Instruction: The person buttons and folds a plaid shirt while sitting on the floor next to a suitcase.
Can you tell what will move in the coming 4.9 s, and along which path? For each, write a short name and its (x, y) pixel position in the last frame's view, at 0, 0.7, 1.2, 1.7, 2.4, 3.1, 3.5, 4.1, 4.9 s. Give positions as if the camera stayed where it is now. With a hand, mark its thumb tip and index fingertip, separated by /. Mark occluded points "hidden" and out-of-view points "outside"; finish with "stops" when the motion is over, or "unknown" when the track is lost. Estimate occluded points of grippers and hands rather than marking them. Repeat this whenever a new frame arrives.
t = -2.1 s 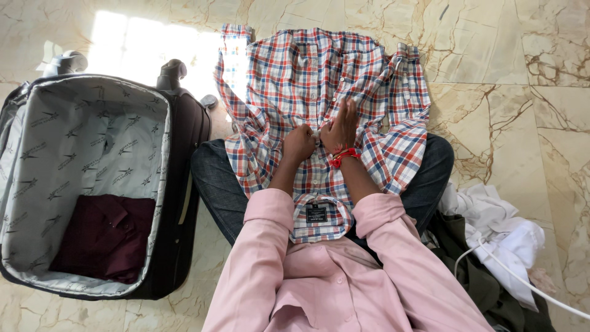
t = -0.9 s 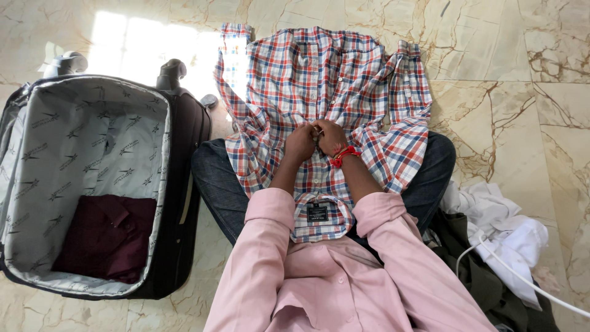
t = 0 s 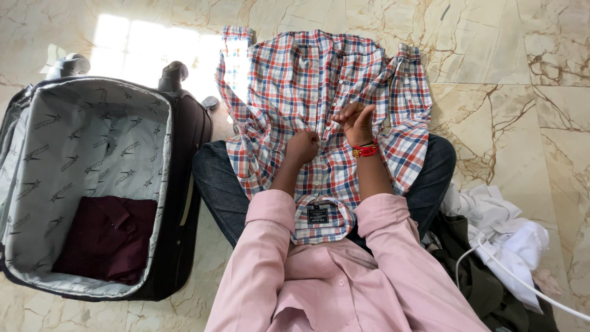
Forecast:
left hand: (314, 142)/(317, 139) (315, 144)/(316, 144) (319, 147)/(317, 147) (321, 150)/(314, 154) (321, 153)/(312, 153) (317, 142)/(316, 133) (318, 149)/(314, 148) (314, 146)/(306, 143) (312, 138)/(309, 138)
right hand: (377, 104)/(349, 115) (335, 109)/(381, 90) (326, 123)/(357, 92) (322, 129)/(347, 97) (319, 139)/(324, 118) (324, 142)/(324, 129) (325, 139)/(324, 132) (329, 144)/(328, 139) (329, 135)/(326, 135)

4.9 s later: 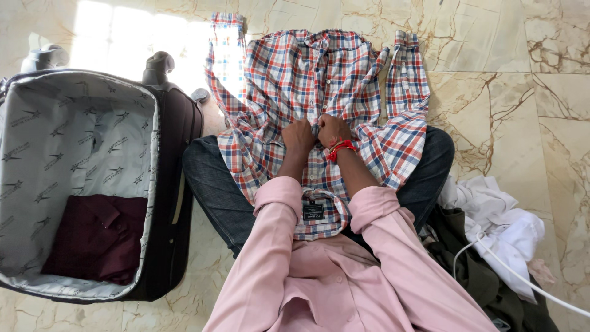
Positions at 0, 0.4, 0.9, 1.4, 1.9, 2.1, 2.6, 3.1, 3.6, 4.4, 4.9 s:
left hand: (307, 131)/(304, 130) (305, 124)/(303, 126) (306, 128)/(303, 128) (306, 128)/(302, 129) (306, 127)/(302, 127) (307, 127)/(302, 127) (308, 130)/(304, 126) (307, 132)/(309, 128) (308, 132)/(308, 130) (307, 133)/(308, 128) (345, 179)/(359, 169)
right hand: (323, 127)/(321, 127) (321, 127)/(319, 125) (317, 126)/(316, 125) (312, 126)/(311, 123) (311, 126)/(310, 124) (311, 125)/(311, 124) (313, 126)/(311, 122) (314, 128)/(313, 121) (313, 129)/(314, 119) stops

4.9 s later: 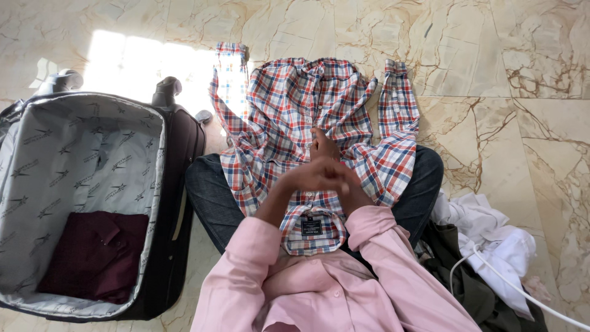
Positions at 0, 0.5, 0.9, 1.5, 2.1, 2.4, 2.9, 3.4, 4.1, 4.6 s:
left hand: (343, 189)/(356, 180) (301, 244)/(334, 221) (167, 179)/(157, 122) (332, 180)/(351, 175) (310, 137)/(310, 132) (304, 147)/(306, 141) (304, 148)/(304, 145) stops

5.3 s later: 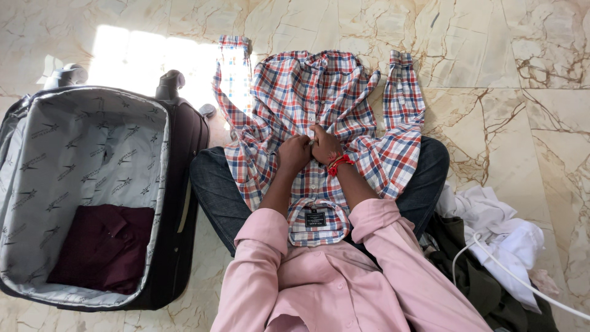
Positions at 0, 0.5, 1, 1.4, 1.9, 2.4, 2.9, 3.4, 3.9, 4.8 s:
red, blue and white plaid shirt: (313, 129) (313, 129) (312, 129) (312, 130) (314, 137) (310, 139) (309, 141) (305, 90) (302, 21) (319, 177)
left hand: (308, 144)/(307, 143) (308, 144)/(306, 143) (306, 142)/(307, 140) (307, 143)/(307, 137) (278, 174)/(273, 147) (243, 179)/(242, 170) (219, 170)/(217, 169) (190, 62)/(186, 70) outside/(159, 21) (233, 149)/(227, 148)
right hand: (315, 143)/(312, 127) (316, 142)/(312, 126) (315, 141)/(311, 127) (315, 141)/(313, 124) (349, 120)/(346, 97) (399, 199)/(375, 157) (389, 182)/(393, 179) (407, 37)/(409, 46) outside (407, 190)/(397, 190)

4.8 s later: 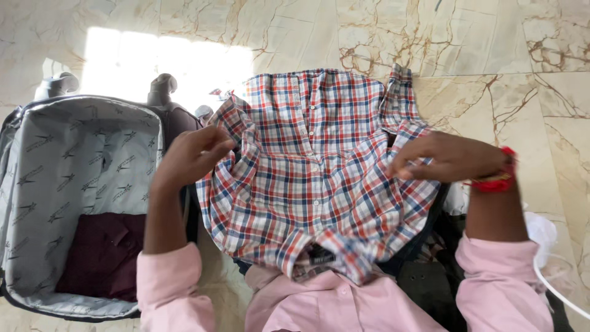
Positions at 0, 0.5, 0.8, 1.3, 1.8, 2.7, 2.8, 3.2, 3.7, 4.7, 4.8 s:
red, blue and white plaid shirt: (318, 168) (316, 148) (317, 149) (316, 150) (315, 150) stops
left hand: (230, 145)/(225, 146) (312, 131)/(299, 128) (308, 128)/(302, 132) (306, 130)/(302, 133) (305, 129)/(301, 131) (306, 121)/(303, 127) (303, 121)/(300, 126) (301, 123)/(298, 127) (305, 127)/(302, 130) stops
right hand: (407, 175)/(397, 176) (314, 129)/(312, 128) (315, 132)/(312, 129) (316, 130)/(315, 131) (314, 126)/(314, 127) (312, 129)/(309, 126) (313, 130)/(308, 128) (312, 130)/(306, 124) (307, 126)/(307, 124) stops

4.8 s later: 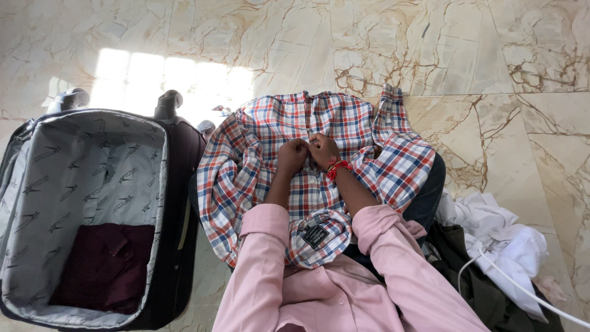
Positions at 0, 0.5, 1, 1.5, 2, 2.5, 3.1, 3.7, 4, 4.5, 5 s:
left hand: (306, 147)/(306, 144) (310, 150)/(309, 145) (267, 126)/(271, 124) (306, 150)/(304, 145) (304, 149)/(305, 147) (303, 150)/(304, 148) (306, 154)/(306, 153) (307, 154)/(306, 152) (306, 149)/(304, 152) (309, 153)/(306, 153) (304, 160)/(298, 163)
right hand: (312, 145)/(311, 139) (309, 148)/(310, 137) (311, 146)/(311, 136) (312, 147)/(314, 133) (312, 150)/(311, 131) (312, 152)/(310, 133) (314, 150)/(316, 136) (314, 150)/(316, 134) (314, 147)/(314, 133) (315, 146)/(318, 126) (316, 161)/(322, 154)

